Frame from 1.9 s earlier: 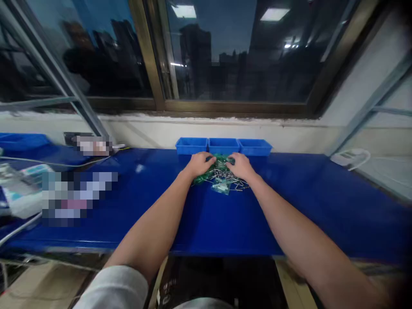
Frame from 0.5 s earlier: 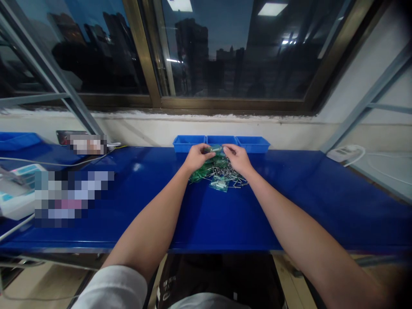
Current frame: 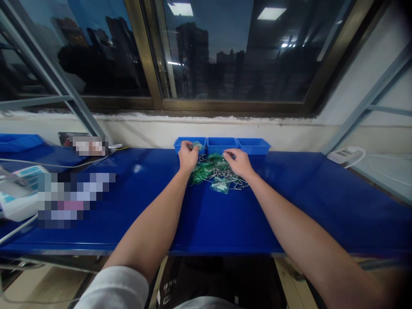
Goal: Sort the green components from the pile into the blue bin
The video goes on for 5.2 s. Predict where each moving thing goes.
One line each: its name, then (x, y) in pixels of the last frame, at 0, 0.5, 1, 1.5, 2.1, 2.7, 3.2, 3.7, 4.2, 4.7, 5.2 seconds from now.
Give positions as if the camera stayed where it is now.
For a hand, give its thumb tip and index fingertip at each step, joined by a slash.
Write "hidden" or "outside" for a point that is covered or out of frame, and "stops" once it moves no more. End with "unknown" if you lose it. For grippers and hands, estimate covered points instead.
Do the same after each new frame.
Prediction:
small green plastic bag: (196, 146) (191, 139) hidden hidden hidden hidden hidden hidden hidden hidden hidden
small green plastic bag: hidden hidden hidden (217, 160) (217, 159) (219, 157) (220, 156) (219, 148) (201, 143) (183, 139) hidden
left hand: (196, 147)/(193, 145) (192, 140)/(187, 138) (203, 146)/(200, 142) (217, 166)/(213, 157) (214, 153)/(214, 155) (218, 148)/(218, 146) (215, 160)/(221, 149) (215, 151)/(214, 150) unknown
right hand: (225, 154)/(223, 153) (224, 156)/(223, 157) (224, 157)/(223, 157) (225, 158)/(226, 153) (224, 157)/(225, 152) (221, 157)/(222, 156) (233, 156)/(225, 150) (227, 154)/(229, 141) (225, 158)/(225, 146) (226, 159)/(225, 148) (225, 159)/(224, 154)

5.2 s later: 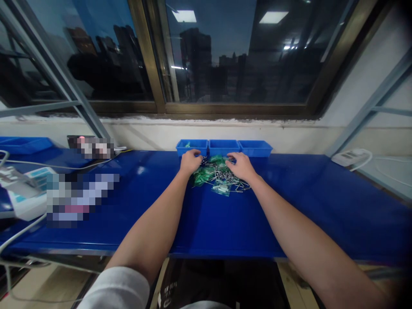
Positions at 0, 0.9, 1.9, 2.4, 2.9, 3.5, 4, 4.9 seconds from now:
small green plastic bag: hidden (217, 154) (223, 155) (222, 151) (203, 152) (188, 143) hidden hidden
left hand: (201, 157)/(202, 153) (212, 153)/(214, 151) (216, 161)/(219, 147) (218, 151)/(216, 151) (196, 149)/(198, 147) (202, 145)/(196, 138) (218, 166)/(216, 162) (217, 166)/(223, 163)

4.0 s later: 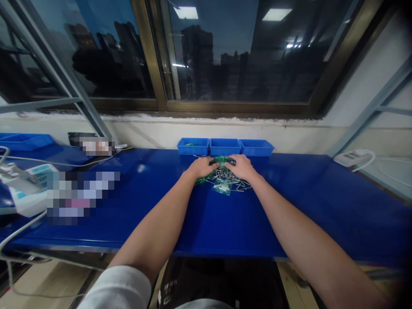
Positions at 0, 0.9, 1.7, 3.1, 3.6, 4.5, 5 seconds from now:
small green plastic bag: (223, 160) (224, 160) (223, 158) (223, 155) (212, 148) hidden hidden
left hand: (219, 165)/(217, 161) (218, 165)/(224, 162) (221, 158)/(223, 149) (222, 154)/(219, 147) (209, 149)/(208, 144) (210, 158)/(213, 155) (223, 168)/(223, 161)

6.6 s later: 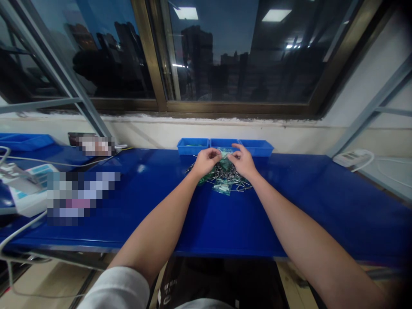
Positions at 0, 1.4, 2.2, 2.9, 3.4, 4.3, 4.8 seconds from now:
small green plastic bag: hidden hidden hidden hidden (223, 155) (223, 154) (209, 154)
left hand: (222, 156)/(220, 156) (218, 164)/(215, 163) (210, 164)/(199, 161) (208, 152)/(204, 157) (221, 158)/(221, 153) (220, 156)/(216, 148) (203, 149)/(204, 150)
right hand: (228, 155)/(230, 145) (224, 165)/(224, 159) (225, 163)/(225, 158) (224, 162)/(225, 157) (226, 158)/(226, 159) (227, 158)/(227, 149) (227, 159)/(226, 152)

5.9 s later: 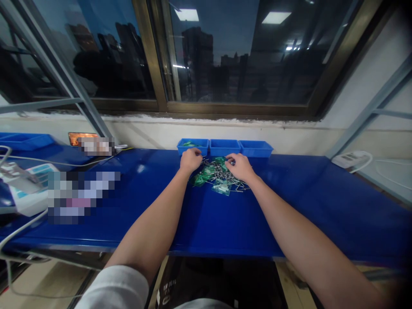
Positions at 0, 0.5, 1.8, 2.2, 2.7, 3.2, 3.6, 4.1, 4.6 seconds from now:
small green plastic bag: (221, 188) (221, 188) (223, 160) (223, 156) (222, 155) (206, 151) hidden hidden hidden
left hand: (200, 157)/(203, 154) (213, 170)/(204, 169) (226, 162)/(224, 159) (220, 158)/(220, 156) (217, 157)/(218, 152) (201, 148)/(201, 148) (206, 148)/(202, 142) (223, 168)/(219, 159) (221, 168)/(220, 160)

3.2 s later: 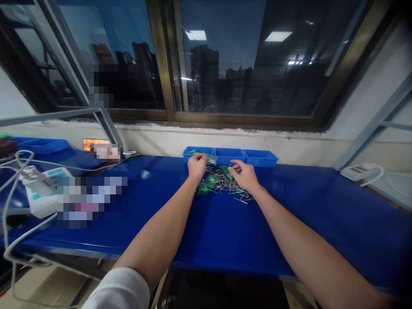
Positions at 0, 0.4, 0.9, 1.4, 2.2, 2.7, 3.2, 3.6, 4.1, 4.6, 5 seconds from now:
small green plastic bag: hidden hidden (226, 169) (226, 170) (227, 169) (227, 167) (226, 164) (226, 166) (211, 161) hidden hidden
left hand: (206, 156)/(207, 156) (211, 156)/(207, 151) (228, 177)/(224, 168) (226, 177)/(225, 169) (227, 171)/(225, 165) (226, 164)/(225, 164) (221, 166)/(223, 166) (224, 166)/(222, 158) (206, 156)/(209, 158) (212, 160)/(212, 156) (219, 172)/(219, 172)
right hand: (230, 168)/(229, 162) (230, 170)/(229, 164) (228, 172)/(231, 168) (228, 174)/(230, 171) (231, 167)/(228, 165) (232, 163)/(232, 168) (230, 168)/(231, 170) (231, 165)/(232, 160) (230, 167)/(231, 162) (228, 170)/(228, 167) (228, 172)/(228, 172)

